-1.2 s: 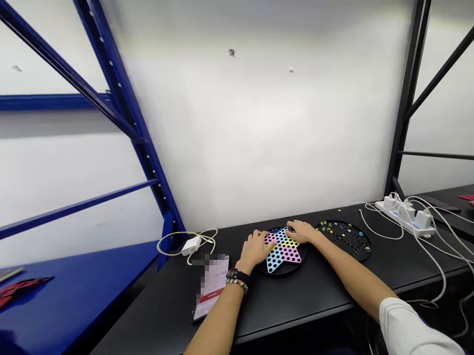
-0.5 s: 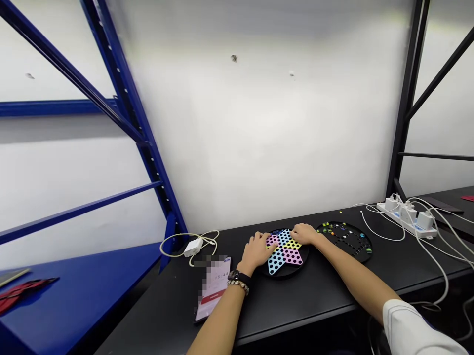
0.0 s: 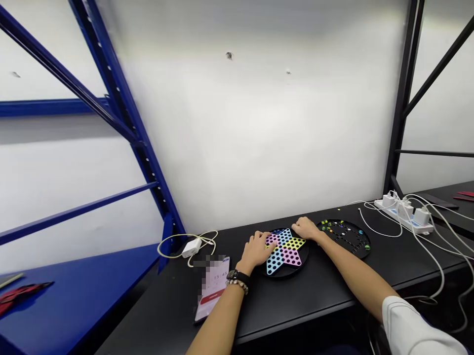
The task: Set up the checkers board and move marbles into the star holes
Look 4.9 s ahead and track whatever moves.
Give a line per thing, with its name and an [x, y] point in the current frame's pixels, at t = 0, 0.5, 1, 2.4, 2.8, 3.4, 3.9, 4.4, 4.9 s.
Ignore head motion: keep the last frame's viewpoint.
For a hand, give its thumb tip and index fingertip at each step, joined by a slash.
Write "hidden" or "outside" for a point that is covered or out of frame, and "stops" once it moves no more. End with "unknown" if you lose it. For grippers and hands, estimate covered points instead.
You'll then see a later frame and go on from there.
round Chinese checkers board with colorful star: [284, 251] [284, 253] [282, 258] [283, 260] [284, 258] [283, 262] [283, 265] stops
left hand: [275, 242]/[272, 235] [280, 249]/[281, 236] [279, 252]/[283, 239] [281, 253]/[284, 238] [288, 252]/[281, 238] unknown
right hand: [295, 225]/[300, 234] [315, 217]/[319, 226] [287, 234]/[284, 234] [297, 221]/[300, 231] [318, 216]/[320, 224] [296, 224]/[293, 223] [283, 245]/[278, 238] [282, 243]/[284, 242] [283, 239]/[286, 243]

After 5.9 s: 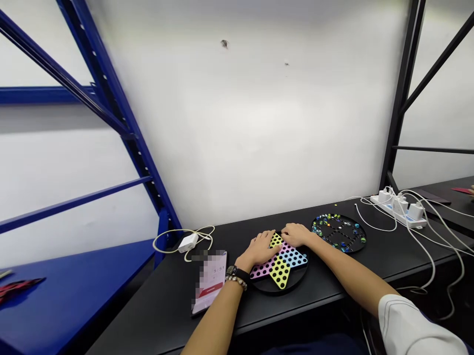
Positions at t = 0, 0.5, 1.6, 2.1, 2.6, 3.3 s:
round Chinese checkers board with colorful star: [279, 260] [279, 261] [273, 244] [272, 243] [281, 245] [281, 245]
left hand: [281, 246]/[276, 231] [282, 246]/[278, 231] [272, 237]/[268, 229] [276, 240]/[271, 229] [281, 242]/[279, 231] [282, 242]/[282, 232]
right hand: [283, 234]/[285, 241] [282, 228]/[288, 239] [294, 220]/[292, 217] [280, 240]/[277, 229] [307, 216]/[306, 212] [342, 210]/[341, 208]

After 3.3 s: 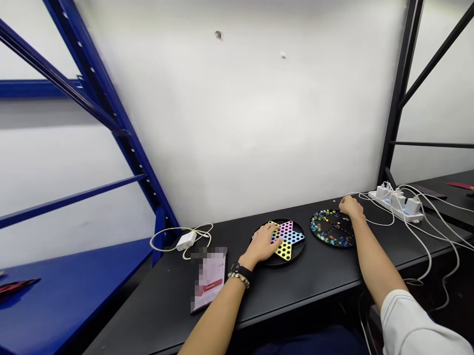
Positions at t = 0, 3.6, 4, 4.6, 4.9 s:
right hand: [340, 206]/[340, 204] [321, 216]/[324, 206] [320, 218]/[326, 208] [324, 212]/[326, 208] [324, 210]/[326, 206]

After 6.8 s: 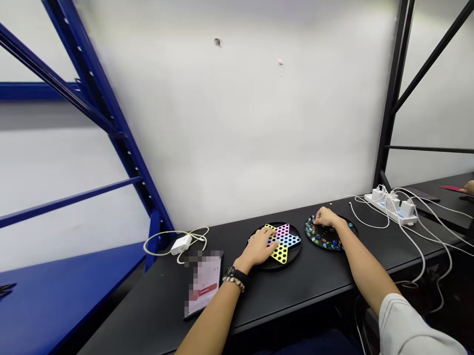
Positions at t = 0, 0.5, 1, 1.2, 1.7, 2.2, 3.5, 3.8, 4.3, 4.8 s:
handful of green glass marbles: [321, 218] [323, 217] [327, 203] [321, 210] [314, 220] [322, 210] [293, 222] [293, 224] [292, 227] [295, 232]
left hand: [277, 241]/[278, 235] [276, 242]/[278, 234] [276, 242]/[278, 235] [276, 242]/[278, 235] [277, 242]/[278, 235] [277, 241]/[278, 235] [277, 242]/[278, 234] [285, 243]/[287, 238] [276, 253]/[273, 257] [265, 266]/[264, 266]
right hand: [315, 224]/[318, 223] [315, 226]/[321, 223] [319, 193]/[324, 202] [311, 205]/[316, 210] [307, 227]/[310, 225] [316, 198]/[316, 203] [288, 206]/[293, 217] [284, 212]/[291, 222] [284, 215]/[290, 226] [294, 207]/[294, 220]

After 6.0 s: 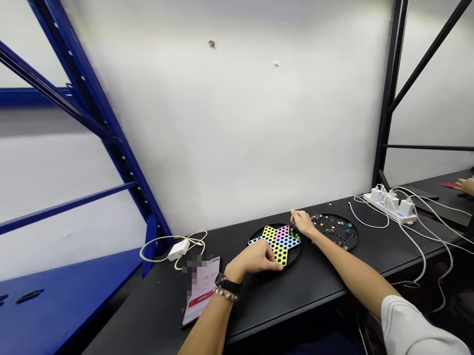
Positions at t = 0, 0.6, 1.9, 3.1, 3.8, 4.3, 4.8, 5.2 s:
left hand: [282, 268]/[272, 271] [275, 269]/[272, 270] [271, 256]/[258, 267] [274, 254]/[268, 259] [277, 238]/[276, 233] [279, 238]/[279, 240] stops
right hand: [292, 210]/[292, 223] [291, 211]/[292, 225] [290, 212]/[292, 225] [287, 214]/[290, 227] [287, 222]/[288, 226] [293, 217]/[297, 225] [312, 211]/[316, 218] [311, 222]/[312, 222]

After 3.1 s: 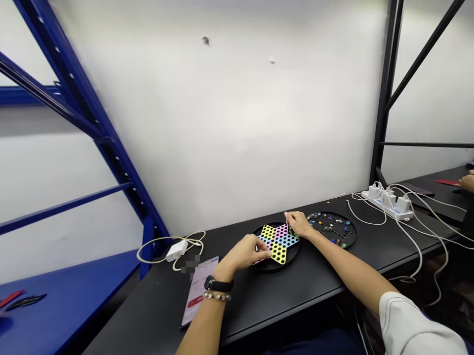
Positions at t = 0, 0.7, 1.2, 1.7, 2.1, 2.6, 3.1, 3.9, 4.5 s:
left hand: [273, 254]/[267, 258] [275, 237]/[275, 232] [277, 238]/[277, 239] [277, 237]/[277, 240] [278, 238]/[278, 242] [279, 239]/[278, 243] [280, 239]/[278, 245] stops
right hand: [285, 213]/[288, 226] [285, 222]/[286, 225] [291, 216]/[295, 224] [310, 209]/[314, 216] [309, 221]/[311, 221] [309, 224]/[316, 225] unknown

